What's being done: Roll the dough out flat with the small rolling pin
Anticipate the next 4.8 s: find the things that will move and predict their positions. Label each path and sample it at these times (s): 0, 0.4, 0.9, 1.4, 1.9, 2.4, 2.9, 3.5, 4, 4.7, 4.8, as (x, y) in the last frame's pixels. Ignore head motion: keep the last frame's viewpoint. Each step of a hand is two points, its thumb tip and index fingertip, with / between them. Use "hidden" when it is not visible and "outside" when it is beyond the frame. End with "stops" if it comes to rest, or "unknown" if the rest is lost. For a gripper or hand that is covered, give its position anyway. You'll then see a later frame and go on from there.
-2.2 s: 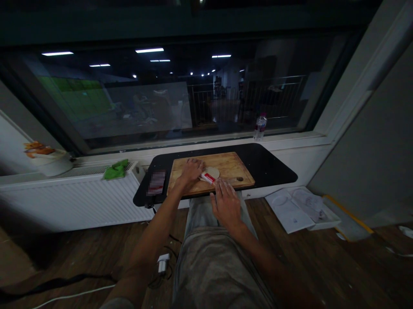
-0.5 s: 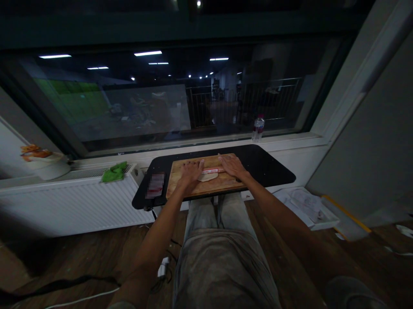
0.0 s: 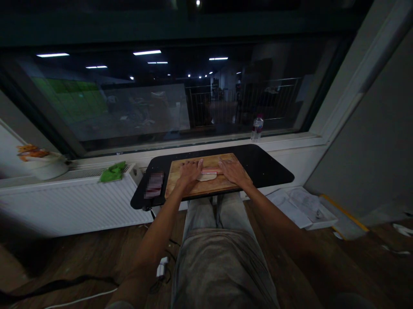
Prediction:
right hand: (220, 164)/(220, 159) (220, 167)/(220, 164) (219, 172)/(220, 168) (219, 169)/(221, 171) (221, 171)/(221, 170) (221, 172)/(220, 168) (218, 162)/(216, 161) (214, 156)/(215, 158) (213, 161)/(214, 160) (217, 165)/(216, 165) (217, 165)/(216, 165)

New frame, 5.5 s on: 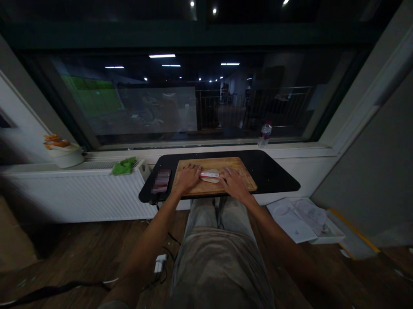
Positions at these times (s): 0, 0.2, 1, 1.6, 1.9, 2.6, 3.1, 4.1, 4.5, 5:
small rolling pin with red and white label: (210, 174) (210, 173) (214, 161) (214, 162) (214, 162) (214, 161) (214, 162) (213, 168) (212, 170) (212, 172)
left hand: (199, 170)/(202, 168) (198, 166)/(199, 162) (220, 179)/(220, 173) (218, 180)/(215, 171) (218, 181)/(211, 166) (217, 181)/(213, 167) (216, 181)/(213, 168) (203, 167)/(205, 164) (197, 165)/(197, 163) (201, 168)/(198, 170)
right hand: (220, 175)/(221, 170) (220, 174)/(221, 173) (226, 166)/(228, 167) stops

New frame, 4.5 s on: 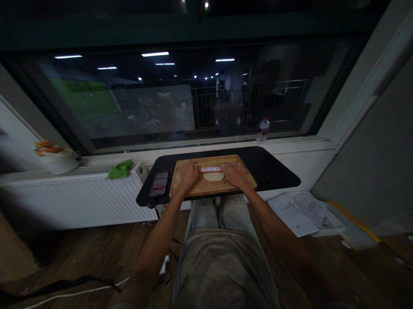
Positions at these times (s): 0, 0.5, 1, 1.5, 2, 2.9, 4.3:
left hand: (195, 165)/(195, 163) (199, 167)/(197, 170) (198, 169)/(196, 174) (198, 171)/(196, 176) (198, 174)/(196, 176) (198, 168)/(196, 163) unknown
right hand: (222, 166)/(222, 167) (224, 166)/(222, 168) (225, 169)/(222, 167) (225, 173)/(222, 169) (225, 174)/(223, 173) (223, 168)/(222, 168) (218, 162)/(219, 154)

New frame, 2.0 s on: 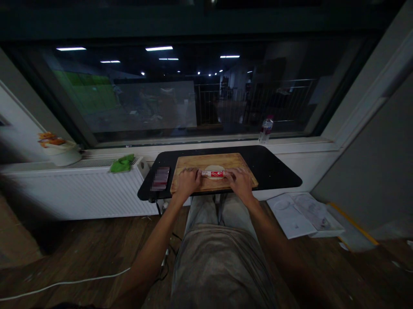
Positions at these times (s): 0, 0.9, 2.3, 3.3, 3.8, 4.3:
left hand: (200, 171)/(198, 173) (199, 165)/(198, 160) unknown
right hand: (226, 172)/(224, 172) (225, 166)/(223, 167) (220, 160)/(221, 152) (222, 165)/(223, 163) (223, 168)/(223, 165) (223, 169)/(223, 166)

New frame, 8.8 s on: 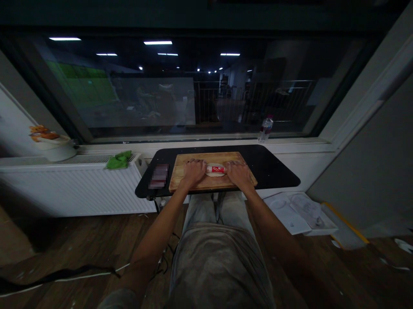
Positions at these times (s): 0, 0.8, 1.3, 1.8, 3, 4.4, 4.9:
left hand: (204, 162)/(202, 166) (205, 165)/(203, 167) (204, 166)/(203, 168) (204, 159)/(203, 160) (202, 158)/(202, 153) (202, 163)/(203, 157) (201, 166)/(203, 164)
right hand: (228, 163)/(229, 166) (228, 163)/(229, 166) (228, 165)/(229, 167) (226, 158)/(227, 160) (225, 153)/(225, 154) (226, 161)/(227, 160) (226, 163)/(227, 164)

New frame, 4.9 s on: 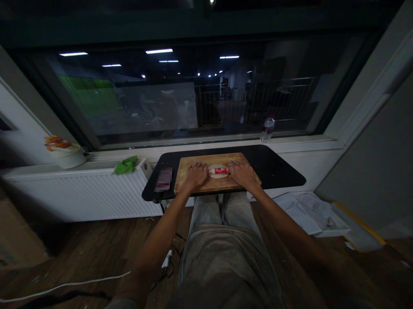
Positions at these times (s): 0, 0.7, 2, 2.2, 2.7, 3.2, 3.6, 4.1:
right hand: (229, 164)/(231, 165) (230, 169)/(231, 164) (222, 157)/(222, 156) (222, 157)/(221, 156) (224, 157)/(221, 157) (227, 160)/(223, 157) (227, 161)/(227, 161) (229, 162)/(229, 164)

